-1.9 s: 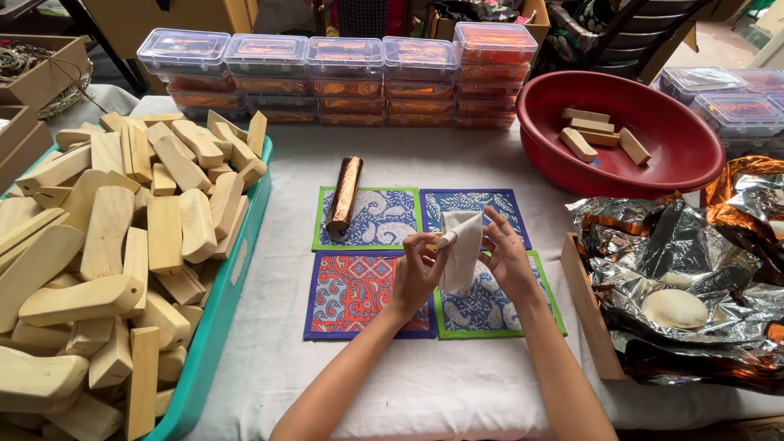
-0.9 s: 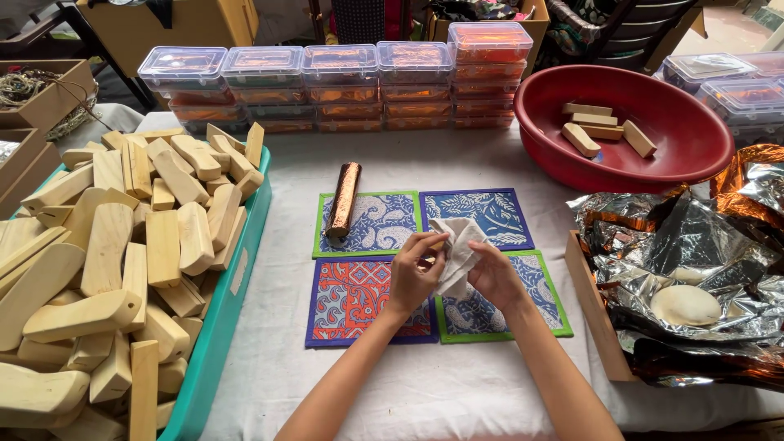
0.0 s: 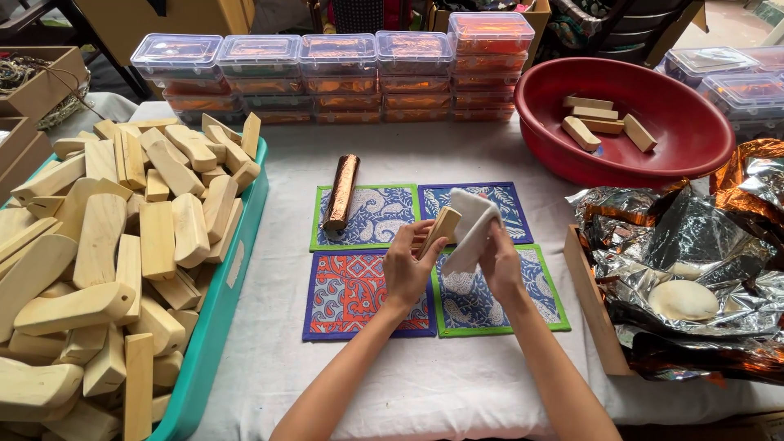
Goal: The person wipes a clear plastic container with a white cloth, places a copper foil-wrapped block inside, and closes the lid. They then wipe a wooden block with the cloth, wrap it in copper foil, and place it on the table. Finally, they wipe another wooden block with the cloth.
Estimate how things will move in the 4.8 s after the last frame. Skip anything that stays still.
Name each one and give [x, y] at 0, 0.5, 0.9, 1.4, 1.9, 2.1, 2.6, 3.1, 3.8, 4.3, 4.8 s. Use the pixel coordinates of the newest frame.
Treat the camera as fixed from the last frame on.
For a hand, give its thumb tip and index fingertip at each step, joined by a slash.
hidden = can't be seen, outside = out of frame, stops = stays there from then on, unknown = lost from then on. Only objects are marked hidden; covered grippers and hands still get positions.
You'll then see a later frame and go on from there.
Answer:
white cloth: [472, 229] [489, 254] [464, 260] [477, 248] [494, 244] [490, 248] [475, 259] [482, 251] [461, 266] [502, 238] [463, 261]
light wooden block: [441, 230] [482, 246] [455, 221] [450, 234] [485, 250] [478, 249] [458, 230] [465, 247] [433, 237] [487, 253] [437, 235]
left hand: [445, 239]/[432, 223] [476, 284]/[478, 249] [457, 261]/[425, 209] [450, 242]/[436, 221] [483, 280]/[480, 255] [481, 281]/[469, 241] [471, 274]/[466, 236] [451, 249]/[455, 229] [456, 266]/[415, 205] [470, 274]/[472, 250] [457, 264]/[412, 206]
right hand: [499, 222]/[489, 199] [506, 215]/[480, 205] [467, 231]/[458, 217] [494, 218]/[473, 226] [508, 219]/[488, 219] [496, 221]/[471, 224] [484, 224]/[458, 229] [487, 222]/[471, 224] [455, 236]/[443, 228] [516, 216]/[501, 216] [457, 236]/[449, 227]

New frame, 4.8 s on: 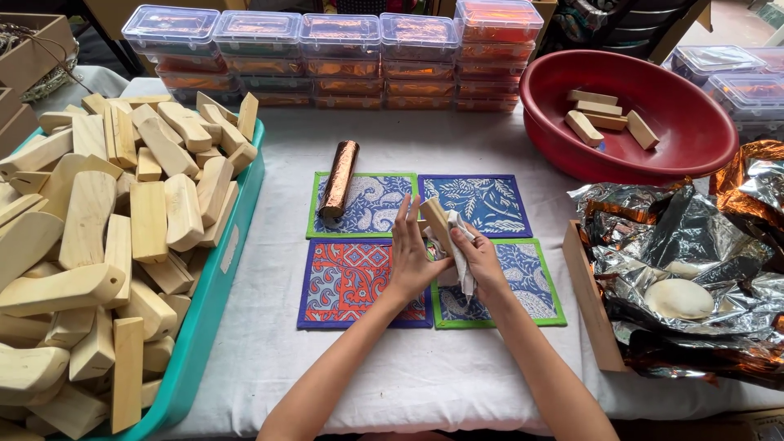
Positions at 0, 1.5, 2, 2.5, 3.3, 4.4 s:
white cloth: [462, 254] [487, 223] [483, 229] [460, 246] [462, 240] [470, 239]
light wooden block: hidden [421, 225] [471, 233] [441, 211] [449, 212] [442, 226]
left hand: [456, 256]/[414, 196] [413, 230]/[411, 212] [468, 259]/[462, 238] [452, 251]/[413, 192] [458, 255]/[418, 198] [467, 267]/[424, 197]
right hand: [457, 228]/[449, 219] [500, 214]/[486, 221] [509, 217]/[497, 197] [459, 229]/[450, 218] [460, 225]/[451, 216] [469, 222]/[456, 217]

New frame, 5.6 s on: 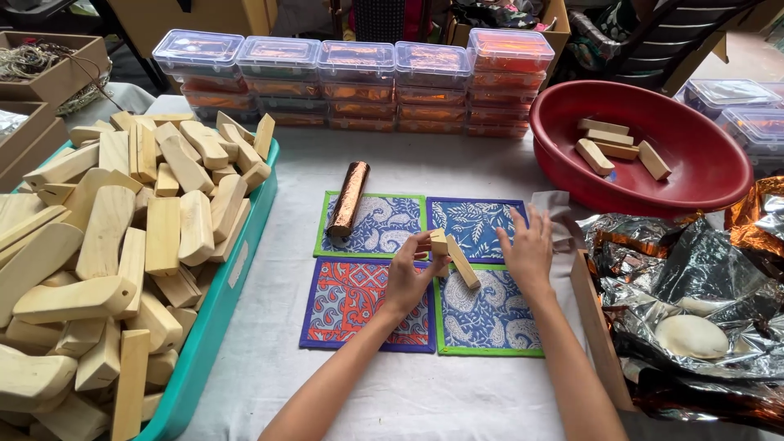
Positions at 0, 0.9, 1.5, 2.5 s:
light wooden block: [463, 262] [446, 250] [459, 247] [447, 257]
light wooden block: [439, 246] [433, 247] [447, 252] [451, 264]
left hand: [451, 259]/[435, 232] [440, 248]/[429, 230] [442, 252]/[445, 235] [436, 278]/[444, 241]
right hand: [500, 230]/[520, 207] [457, 247]/[448, 237] [450, 256]/[460, 225] [464, 264]/[462, 239]

